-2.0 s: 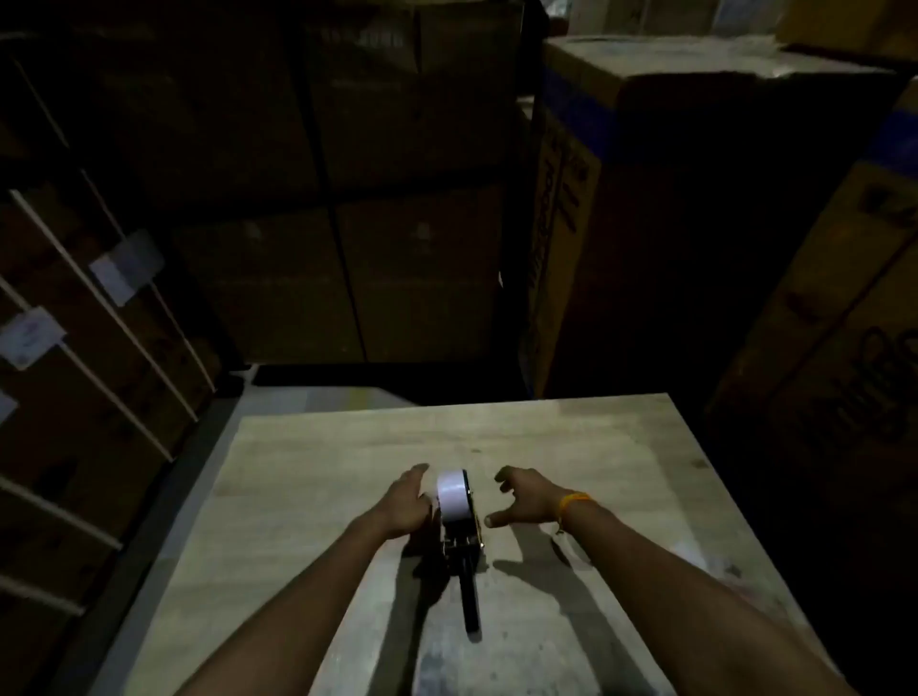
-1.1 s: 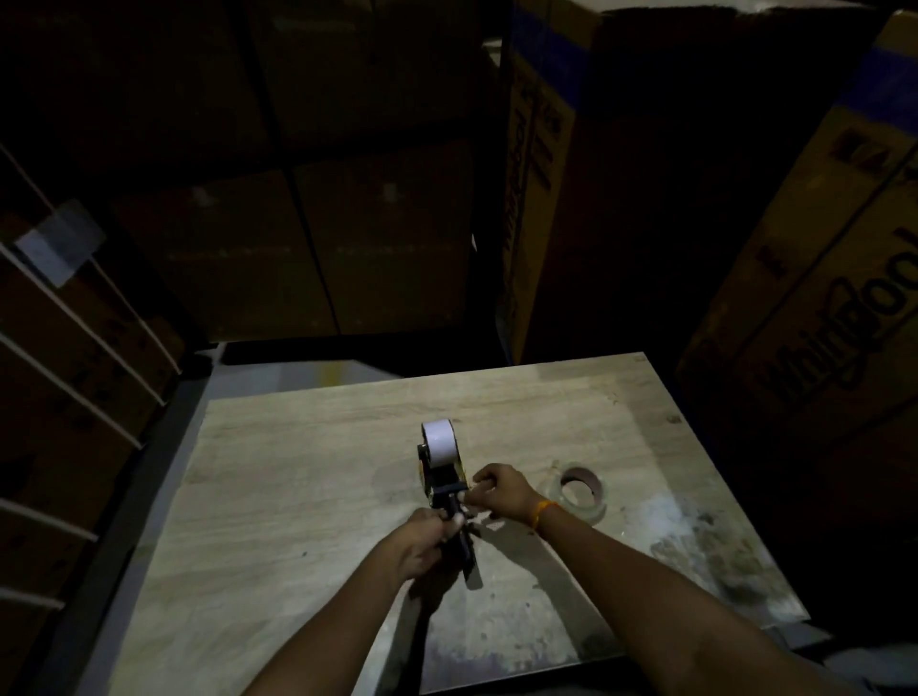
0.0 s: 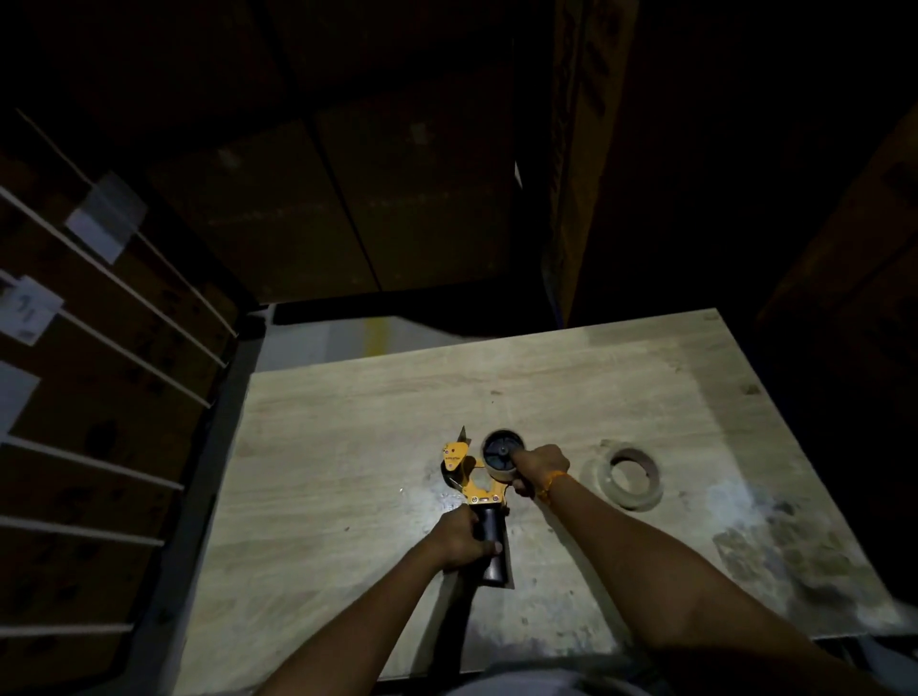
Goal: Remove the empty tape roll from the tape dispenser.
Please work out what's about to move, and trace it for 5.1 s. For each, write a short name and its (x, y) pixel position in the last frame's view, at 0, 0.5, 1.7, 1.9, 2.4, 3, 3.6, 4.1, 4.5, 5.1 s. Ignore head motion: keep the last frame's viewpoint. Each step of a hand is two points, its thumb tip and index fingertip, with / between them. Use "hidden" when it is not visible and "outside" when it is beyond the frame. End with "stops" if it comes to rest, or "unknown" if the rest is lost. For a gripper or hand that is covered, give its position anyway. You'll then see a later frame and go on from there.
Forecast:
yellow and black tape dispenser: (480, 492) (488, 490) (490, 489) (490, 483) (476, 490) (481, 489) (476, 477) (491, 470) (505, 463) (479, 468)
empty white tape core: (503, 453) (504, 455) (499, 447) (491, 444) (467, 437) (466, 442) (471, 429) (464, 430) (423, 433) (442, 409)
left hand: (501, 549)/(493, 516) (502, 523)/(479, 518) (471, 525)/(472, 520) (495, 491)/(475, 481) (488, 464)/(456, 429) (486, 479)/(479, 421) (488, 461)/(480, 411) (485, 458)/(473, 410) (430, 443)/(436, 414) (453, 409)/(443, 406)
right hand: (508, 459)/(518, 479) (513, 455)/(522, 479) (511, 453)/(521, 468) (501, 447)/(523, 455) (490, 459)/(502, 437) (491, 467)/(484, 426) (486, 456)/(486, 414) (489, 454)/(488, 412) (526, 450)/(517, 408) (530, 472)/(524, 439)

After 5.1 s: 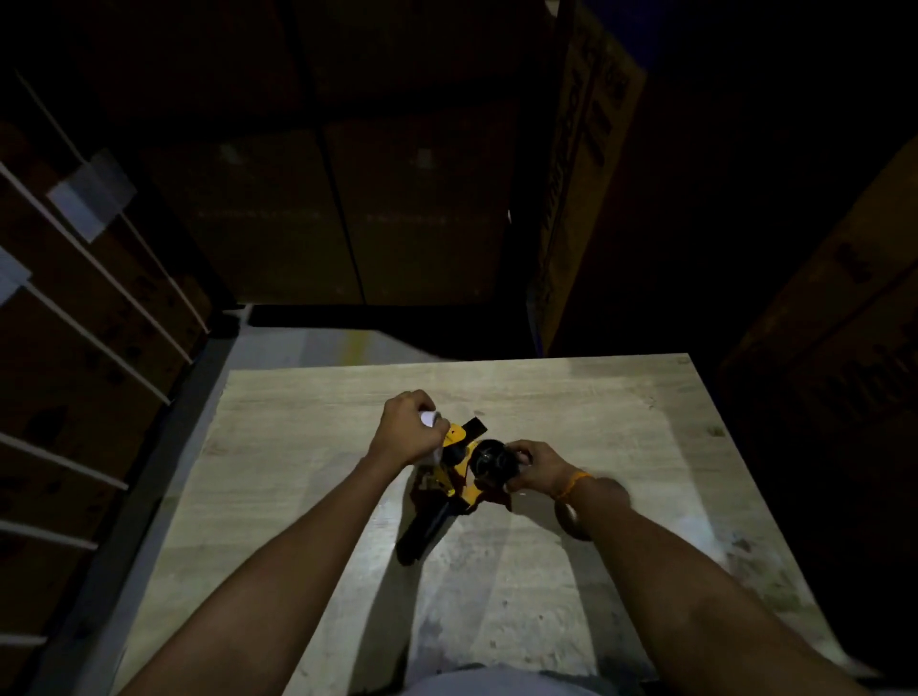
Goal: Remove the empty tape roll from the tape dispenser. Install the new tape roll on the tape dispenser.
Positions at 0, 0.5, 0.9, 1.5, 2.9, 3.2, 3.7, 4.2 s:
yellow and black tape dispenser: (459, 485) (460, 486) (459, 491) (462, 486) (458, 497) (461, 503) (474, 519) (463, 518)
empty white tape core: (429, 422) (478, 426) (518, 446) (546, 442) stops
full clear tape roll: (597, 502) (597, 502) (597, 502) (597, 502) (490, 477) (491, 482) (486, 485) (493, 475)
left hand: (443, 422)/(433, 418) (493, 415)/(458, 436) (527, 395)/(498, 420) (450, 496)/(421, 489) (445, 556)/(424, 543) (463, 569)/(434, 560) (494, 589)/(482, 580) (428, 533)/(427, 524)
right hand: (510, 492)/(506, 459) (460, 496)/(476, 422) (508, 467)/(525, 431) (549, 464)/(588, 432) (496, 502)/(507, 472) (505, 478)/(488, 447) (484, 524)/(475, 478) (481, 545)/(465, 514)

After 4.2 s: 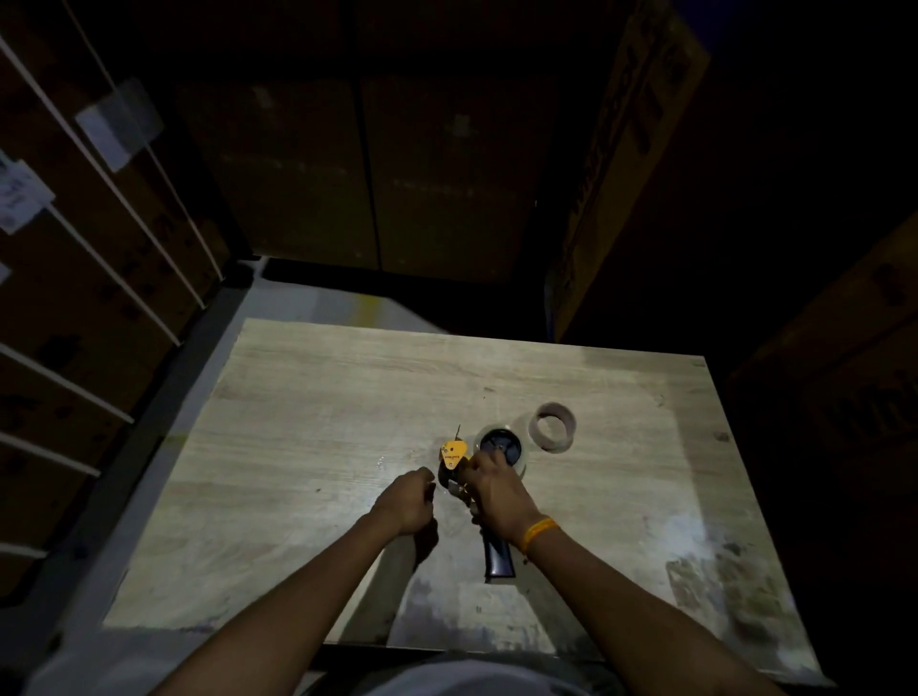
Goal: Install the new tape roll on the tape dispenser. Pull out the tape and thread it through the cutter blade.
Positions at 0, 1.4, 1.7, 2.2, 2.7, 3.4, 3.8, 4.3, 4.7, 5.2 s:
yellow and black tape dispenser: (465, 488) (493, 490) (491, 492) (487, 492) (489, 491) (485, 492) (481, 491) (481, 497) (493, 476) (485, 461)
left hand: (429, 498)/(428, 490) (463, 467)/(462, 464) (466, 474)/(461, 475) (466, 473)/(456, 474) (483, 476)/(458, 464) (454, 485)/(449, 484) (447, 509)/(437, 495) (433, 498)/(425, 496) (440, 453)/(441, 447) (461, 395)/(456, 392)
right hand: (479, 515)/(466, 484) (478, 540)/(503, 520) (476, 543)/(500, 524) (479, 540)/(499, 524) (479, 541)/(500, 528) (478, 533)/(492, 530) (478, 531)/(488, 519) (482, 537)/(502, 518) (498, 514)/(509, 523) (487, 510)/(495, 513)

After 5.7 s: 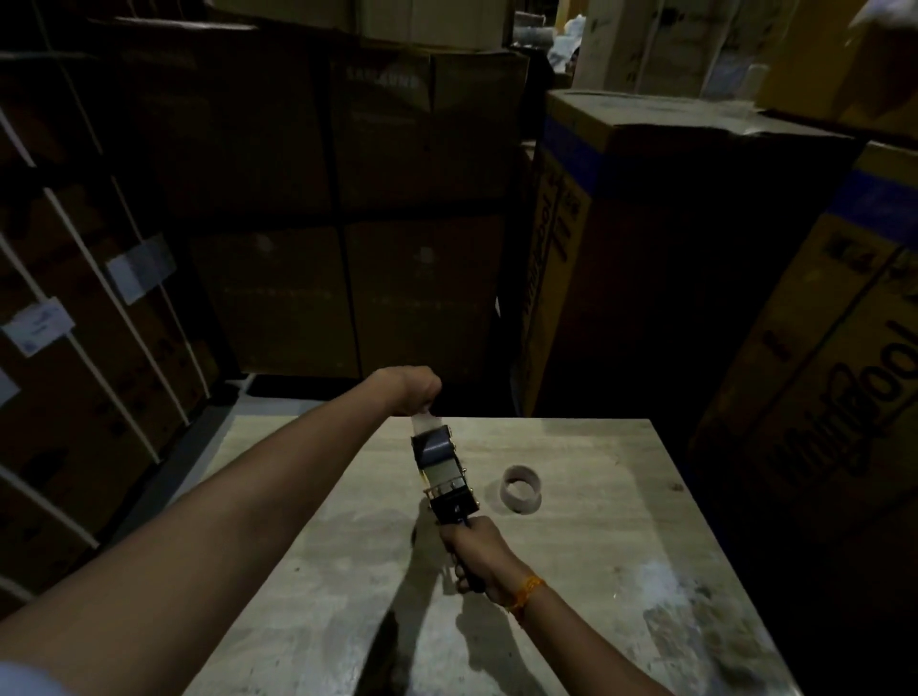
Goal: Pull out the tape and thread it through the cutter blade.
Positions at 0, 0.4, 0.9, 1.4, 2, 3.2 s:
yellow and black tape dispenser: (446, 484) (440, 483) (438, 471) (442, 459) (439, 443) (451, 482)
left hand: (418, 406)/(419, 409) (414, 405)/(417, 406) (418, 401)/(424, 399) (418, 394)/(423, 396) (419, 388)/(425, 391) (389, 498)/(379, 512)
right hand: (444, 537)/(446, 543) (440, 538)/(446, 542) (432, 494)/(441, 530) (443, 466)/(448, 509) (438, 444)/(447, 503) (446, 516)/(449, 507)

